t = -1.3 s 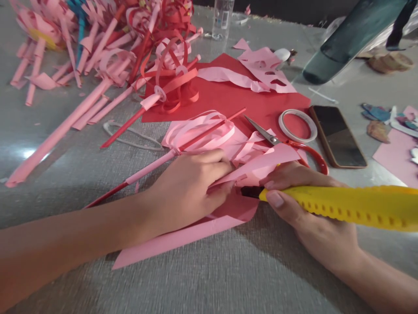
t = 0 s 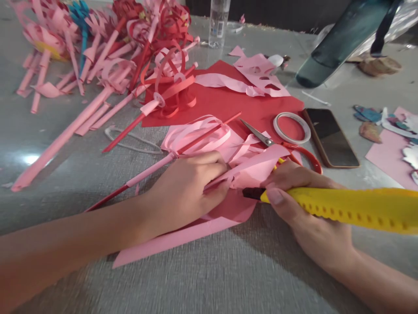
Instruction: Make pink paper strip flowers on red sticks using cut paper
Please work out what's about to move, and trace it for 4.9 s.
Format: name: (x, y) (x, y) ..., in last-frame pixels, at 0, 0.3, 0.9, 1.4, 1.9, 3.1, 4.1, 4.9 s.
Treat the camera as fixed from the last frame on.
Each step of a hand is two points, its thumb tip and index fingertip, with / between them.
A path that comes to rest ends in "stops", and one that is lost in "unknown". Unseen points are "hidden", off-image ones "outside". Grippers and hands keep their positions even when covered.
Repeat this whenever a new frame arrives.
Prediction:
yellow utility knife: (340, 206) (332, 199) (360, 258) (294, 244) (265, 232) stops
curled pink paper sheet: (212, 215) (209, 215) (207, 212) (210, 206) (211, 222) (194, 197) stops
pink paper strip flower on red stick: (183, 147) (183, 147) (183, 147) (183, 147) (183, 147) (197, 144) (199, 153) (186, 126)
small pink paper disc: hidden hidden hidden hidden (247, 196) (309, 163) (313, 170) (238, 197)
left hand: (227, 181)/(222, 188) (226, 180)/(222, 189) (230, 177)/(226, 187) (234, 174)/(227, 186) (228, 193)/(239, 197) (196, 143)/(200, 138) (201, 129)/(207, 114) unknown
right hand: (263, 188)/(274, 196) (257, 186)/(267, 197) (275, 224)/(293, 213) (278, 197)/(266, 210) (257, 199)/(256, 202) (319, 160)/(315, 167) (309, 163)/(304, 164) (263, 198)/(240, 197)

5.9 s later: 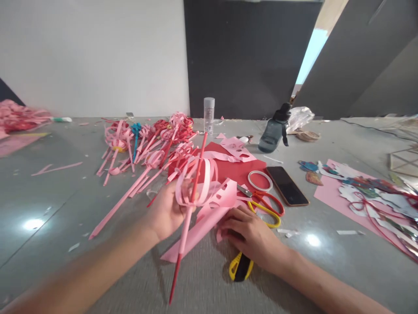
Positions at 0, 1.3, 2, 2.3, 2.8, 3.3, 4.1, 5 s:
pink paper strip flower on red stick: hidden (212, 216) (215, 227) (216, 230) (220, 235) (220, 238) (215, 229) (215, 229)
small pink paper disc: (221, 235) (245, 180) (227, 162) (218, 172) (223, 179) (222, 181) (217, 187) (211, 189)
right hand: (226, 234)/(220, 238) (246, 179)/(243, 180) (232, 164)/(227, 163) (224, 173)/(219, 174) (224, 182)/(220, 179) (224, 186)/(219, 183) (221, 190)/(212, 191) (213, 192)/(206, 192)

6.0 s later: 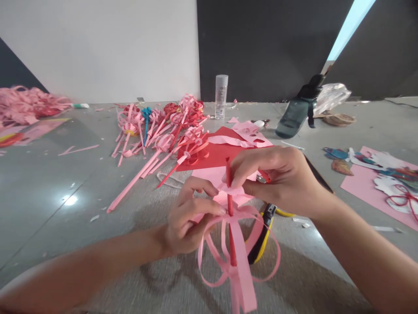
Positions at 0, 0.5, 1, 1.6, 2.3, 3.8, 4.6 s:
pink paper strip flower on red stick: (233, 247) (232, 247) (230, 227) (224, 221) (234, 234) (225, 228) (228, 226)
small pink paper disc: (231, 189) (228, 188) (223, 173) (226, 165) (223, 184) (222, 189) (227, 186)
left hand: (220, 212)/(223, 214) (221, 215)/(224, 212) (220, 200)/(219, 202) (221, 197)/(219, 199) (220, 204)/(216, 203) (218, 194)/(218, 193) (219, 197)/(226, 191)
right hand: (240, 182)/(237, 194) (238, 180)/(231, 189) (226, 176)/(224, 175) (229, 167)/(227, 164) (230, 182)/(225, 183) (236, 190)/(225, 194) (241, 188)/(232, 193)

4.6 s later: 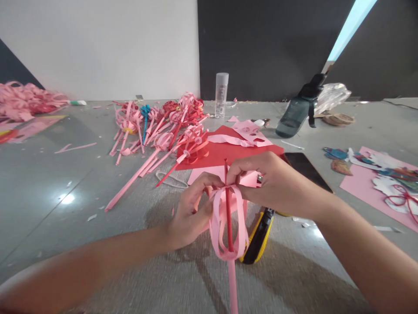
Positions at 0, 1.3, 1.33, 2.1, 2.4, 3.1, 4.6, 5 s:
pink paper strip flower on red stick: (229, 226) (231, 231) (231, 231) (230, 231) (228, 227) (228, 231) (230, 236) (231, 236)
small pink paper disc: (228, 186) (228, 189) (228, 189) (226, 192) (224, 189) (226, 193) (230, 199) (231, 199)
left hand: (219, 197)/(226, 191) (223, 191)/(235, 195) (223, 191)/(236, 194) (218, 191)/(223, 198) (216, 186)/(224, 193) (219, 185)/(224, 192) (229, 191)/(227, 197) (227, 192)/(224, 196)
right hand: (242, 187)/(232, 192) (238, 190)/(234, 193) (237, 190)/(234, 194) (237, 191)/(230, 197) (244, 187)/(226, 194) (247, 186)/(230, 199) (234, 176)/(224, 176) (233, 175)/(226, 175)

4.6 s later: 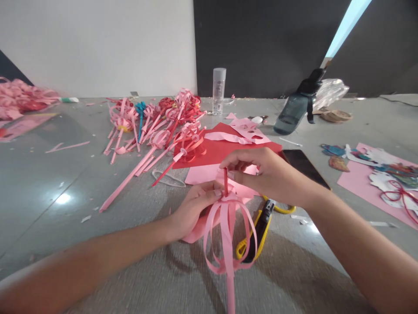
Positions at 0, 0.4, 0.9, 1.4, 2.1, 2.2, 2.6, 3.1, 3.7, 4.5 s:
curled pink paper sheet: (204, 223) (204, 223) (204, 223) (204, 223) (204, 223) (204, 223) (204, 223) (204, 223) (232, 212) (198, 186)
pink paper strip flower on red stick: (228, 236) (229, 236) (233, 237) (222, 191) (239, 156) (240, 154) (240, 157) (242, 164) (250, 164) (264, 169)
small pink paper disc: (227, 198) (228, 198) (233, 196) (244, 167) (255, 131) (256, 131) (256, 129) (260, 128) (270, 122) (292, 114)
right hand: (231, 175)/(221, 174) (230, 174)/(223, 173) (234, 178)/(230, 173) (263, 139)/(265, 136) (262, 136)/(261, 118) (259, 140)/(261, 118) (257, 140)/(264, 118) (267, 137)/(261, 134) (270, 129)/(269, 132) (294, 123)/(296, 122)

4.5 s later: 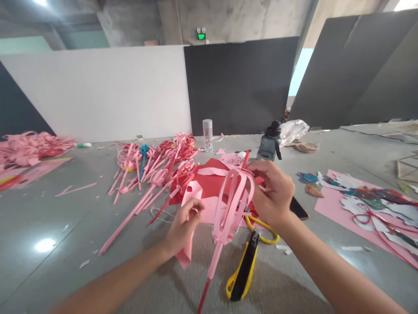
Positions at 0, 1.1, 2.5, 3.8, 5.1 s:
curled pink paper sheet: (189, 222) (203, 161) hidden hidden hidden
pink paper strip flower on red stick: (230, 208) (265, 179) (244, 199) (235, 206) (219, 198)
small pink paper disc: (242, 170) (277, 144) (248, 168) (237, 177) (219, 164)
left hand: (201, 209)/(203, 209) (208, 167)/(214, 159) (231, 179)/(241, 172) (222, 177)/(236, 180) (205, 165)/(217, 167)
right hand: (245, 175)/(245, 175) (277, 155)/(279, 151) (256, 171)/(252, 167) (245, 180)/(244, 170) (216, 209)/(226, 199)

